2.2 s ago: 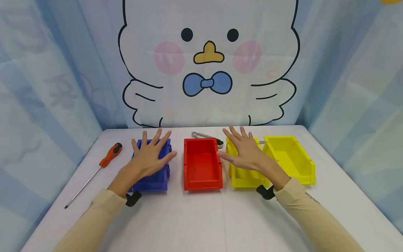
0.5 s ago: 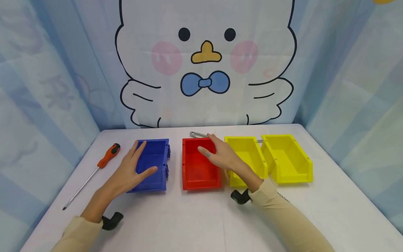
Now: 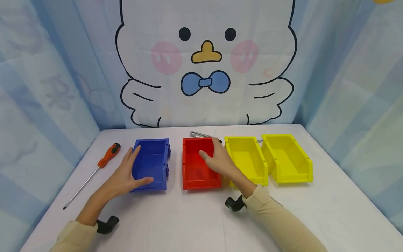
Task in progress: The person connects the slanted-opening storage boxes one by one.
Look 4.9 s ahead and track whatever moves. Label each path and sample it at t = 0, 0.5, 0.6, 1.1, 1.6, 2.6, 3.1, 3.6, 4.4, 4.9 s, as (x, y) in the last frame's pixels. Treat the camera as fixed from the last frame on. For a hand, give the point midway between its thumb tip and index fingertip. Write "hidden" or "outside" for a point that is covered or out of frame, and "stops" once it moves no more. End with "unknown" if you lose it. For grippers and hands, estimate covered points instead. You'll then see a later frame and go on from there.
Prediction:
red storage box: (201, 164) (201, 164) (201, 163) (201, 163) (199, 163) (188, 151) (186, 151) stops
right hand: (208, 145) (212, 147) (213, 148) (215, 149) (215, 148) (204, 136) (203, 136) (203, 138) (202, 141) (201, 142)

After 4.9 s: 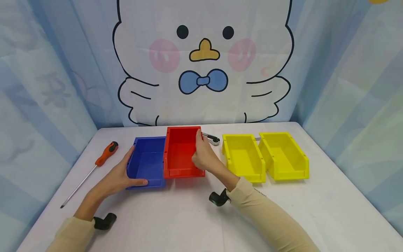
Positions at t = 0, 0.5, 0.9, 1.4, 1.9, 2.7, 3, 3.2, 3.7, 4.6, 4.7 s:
right hand: (199, 140) (199, 141) (185, 135) (169, 135) stops

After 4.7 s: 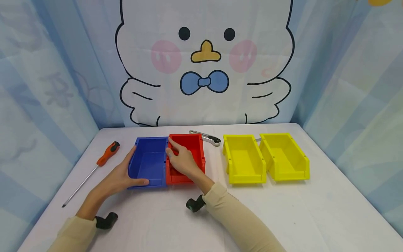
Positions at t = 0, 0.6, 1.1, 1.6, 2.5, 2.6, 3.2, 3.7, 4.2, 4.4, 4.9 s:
right hand: (170, 142) (170, 143) (170, 143) (170, 144) (178, 144) (182, 143) (245, 137) (253, 144) (256, 146) unknown

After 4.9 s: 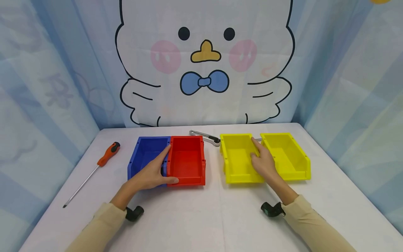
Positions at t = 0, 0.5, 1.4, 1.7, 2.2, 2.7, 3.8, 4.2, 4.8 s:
yellow storage box: (242, 159) (234, 151) (225, 150) stops
right hand: (254, 143) (247, 137) (239, 135) (239, 135) (238, 135) (237, 136) (228, 128) (209, 133) (206, 134)

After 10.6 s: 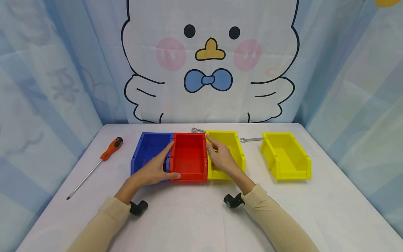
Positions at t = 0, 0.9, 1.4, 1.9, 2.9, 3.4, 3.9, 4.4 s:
left hand: (179, 157) (179, 156) (179, 157) (179, 156) (180, 152) (192, 149) (209, 156) (211, 158)
right hand: (207, 139) (207, 140) (207, 141) (207, 141) (213, 141) (244, 135) (285, 139) (297, 144)

